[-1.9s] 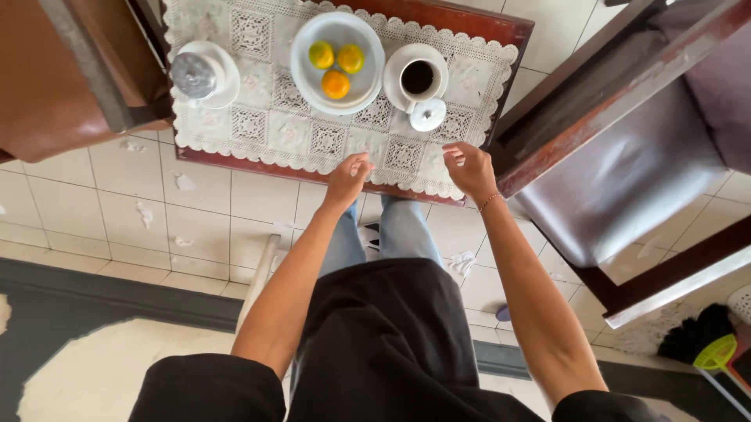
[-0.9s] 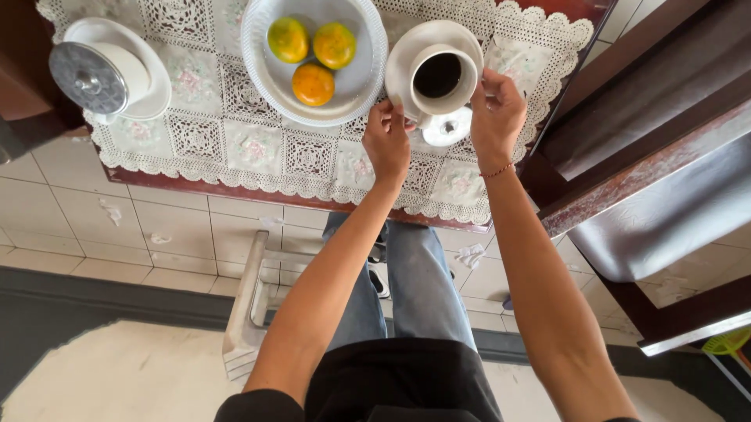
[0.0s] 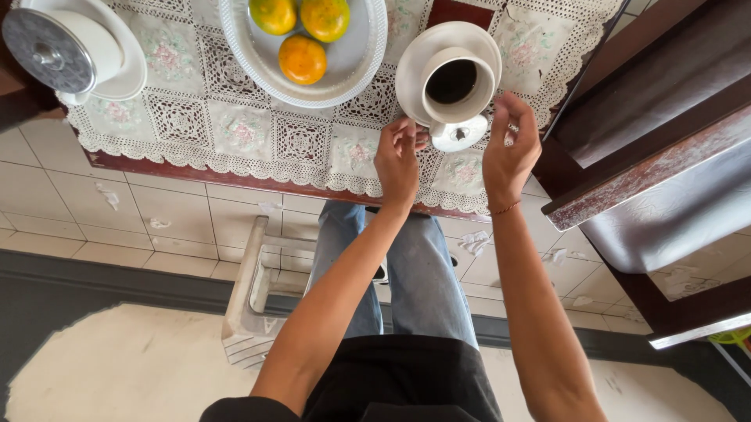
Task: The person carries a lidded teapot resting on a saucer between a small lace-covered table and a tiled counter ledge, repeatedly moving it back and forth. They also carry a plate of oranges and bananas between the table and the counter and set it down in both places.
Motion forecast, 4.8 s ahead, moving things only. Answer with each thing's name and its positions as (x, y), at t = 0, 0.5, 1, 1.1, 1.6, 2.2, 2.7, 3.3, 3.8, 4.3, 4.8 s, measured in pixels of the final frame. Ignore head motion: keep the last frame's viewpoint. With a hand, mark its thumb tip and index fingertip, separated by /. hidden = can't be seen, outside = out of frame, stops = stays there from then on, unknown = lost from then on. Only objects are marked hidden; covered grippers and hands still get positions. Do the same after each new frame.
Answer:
white cup on saucer: (453, 81) (453, 81) (453, 81) (453, 81) (453, 81) (450, 82) (452, 80) (396, 177) outside outside outside
round metal lid with knob: (459, 132) (463, 154) (466, 132) (467, 119) (455, 94) (454, 92) (458, 88) (416, 176) outside outside outside
left hand: (413, 127)/(416, 121) (436, 172)/(436, 153) (431, 150)/(435, 135) (430, 137)/(434, 118) (420, 107)/(419, 86) (429, 99)/(392, 79) (437, 94)/(414, 71) (373, 210)/(345, 162) outside outside outside
right hand: (499, 108)/(504, 95) (476, 155)/(491, 134) (493, 131)/(501, 109) (492, 120)/(505, 96) (484, 91)/(493, 69) (480, 92)/(498, 71) (482, 90)/(491, 60) (438, 193)/(454, 137) outside outside outside

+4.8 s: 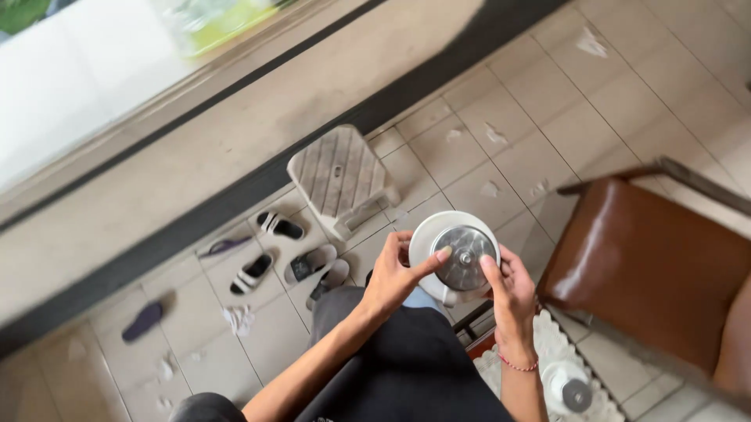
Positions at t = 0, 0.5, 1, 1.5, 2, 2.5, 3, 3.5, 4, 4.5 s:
white cup on saucer: (456, 257) (368, 245) (224, 252) (113, 196) (64, 55) outside outside outside outside outside
round metal lid with knob: (465, 258) (373, 243) (225, 251) (108, 193) (57, 48) outside outside outside outside outside
left hand: (444, 254)/(417, 238) (347, 258)/(332, 250) (194, 269)/(196, 266) (69, 205)/(96, 211) (10, 47)/(48, 74) outside outside outside outside outside
right hand: (488, 260)/(490, 243) (389, 229)/(388, 210) (233, 236)/(241, 218) (108, 176)/(129, 165) (61, 31)/(90, 28) outside outside outside outside outside

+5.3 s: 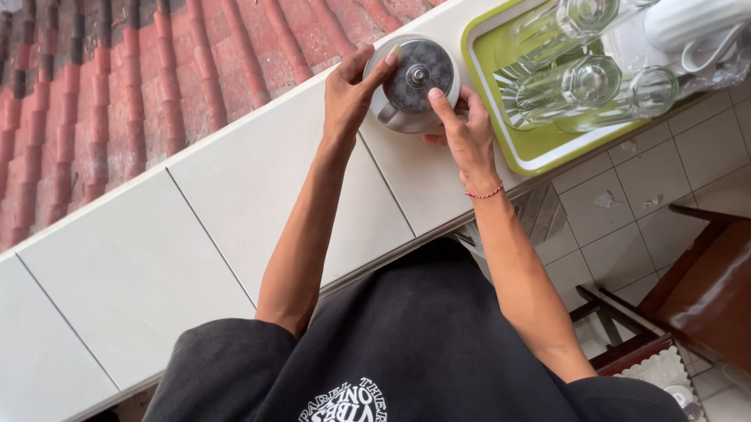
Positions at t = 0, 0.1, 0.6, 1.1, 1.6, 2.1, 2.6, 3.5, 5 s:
white lidded cup on saucer: (675, 401) (675, 401) (675, 401) (675, 401) (675, 401) (675, 401) (675, 401) (675, 401) outside
left hand: (391, 61)/(369, 50) (387, 61)/(361, 46) (365, 170)/(338, 141) (527, 304)/(530, 293) (627, 401)/(636, 389) (699, 419)/(697, 412) outside outside/(723, 404) outside
right hand: (436, 92)/(442, 86) (438, 95)/(444, 88) (502, 224)/(506, 206) (572, 367)/(579, 358) outside outside outside outside outside

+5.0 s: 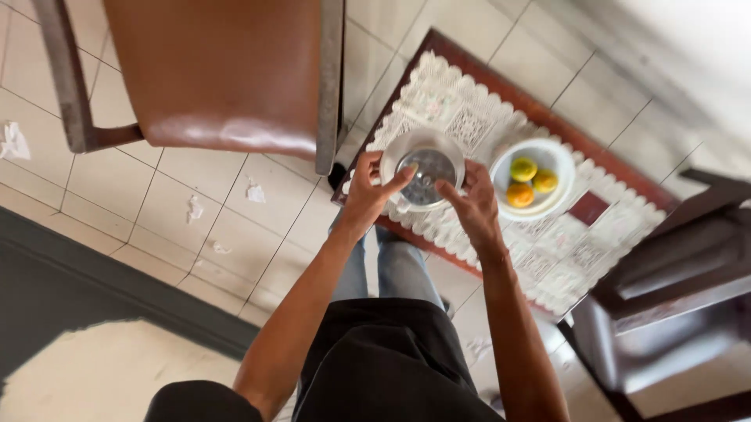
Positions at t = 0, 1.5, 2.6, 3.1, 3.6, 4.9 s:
white lidded cup on saucer: (424, 172) outside outside outside outside outside
left hand: (408, 174)/(388, 156) outside outside outside outside outside
right hand: (438, 184)/(459, 163) outside outside outside outside outside

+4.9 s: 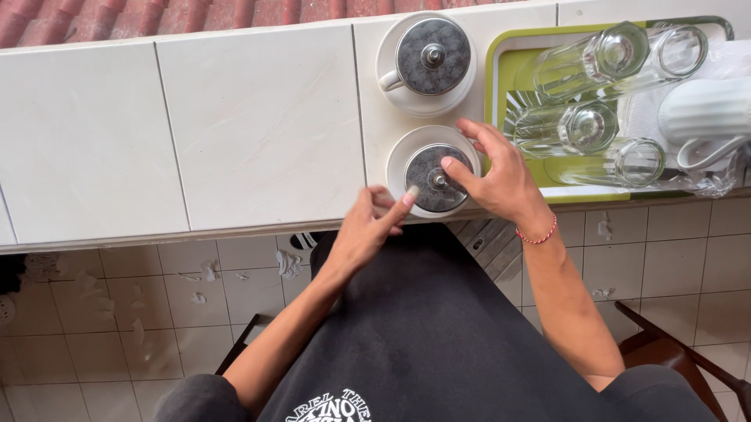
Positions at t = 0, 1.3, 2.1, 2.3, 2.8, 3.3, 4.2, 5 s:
white lidded cup on saucer: (435, 175) (436, 171) (434, 170) (435, 171) (432, 169) (418, 160) stops
left hand: (410, 198)/(391, 198) (421, 168)/(405, 148) (422, 165)/(411, 153) (421, 166)/(407, 159) (412, 163)/(402, 154) (446, 321)/(437, 294) outside outside
right hand: (445, 164)/(461, 122) (446, 215)/(472, 195) (448, 213)/(471, 193) (450, 214)/(472, 192) (461, 222)/(478, 203) (518, 377)/(515, 356) outside outside

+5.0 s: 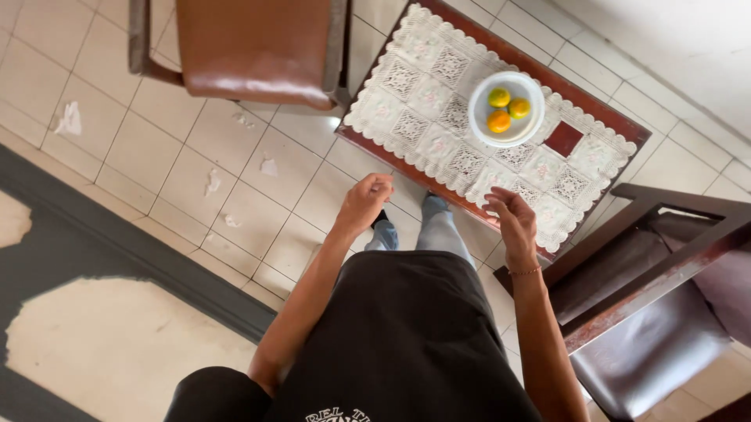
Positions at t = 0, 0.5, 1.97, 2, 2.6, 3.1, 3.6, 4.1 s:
white plate of three oranges: (506, 109) (506, 109) (547, 70) (549, 69) (504, 114) (404, 284) outside outside
left hand: (387, 184)/(390, 181) (481, 110)/(474, 106) (513, 58)/(500, 63) (514, 57)/(501, 64) (450, 136)/(444, 148) (362, 355)/(380, 361) outside outside
right hand: (493, 199)/(492, 191) (545, 126)/(548, 119) (596, 72)/(600, 72) (601, 70)/(604, 69) (568, 85)/(571, 74) (426, 243)/(419, 225) outside outside

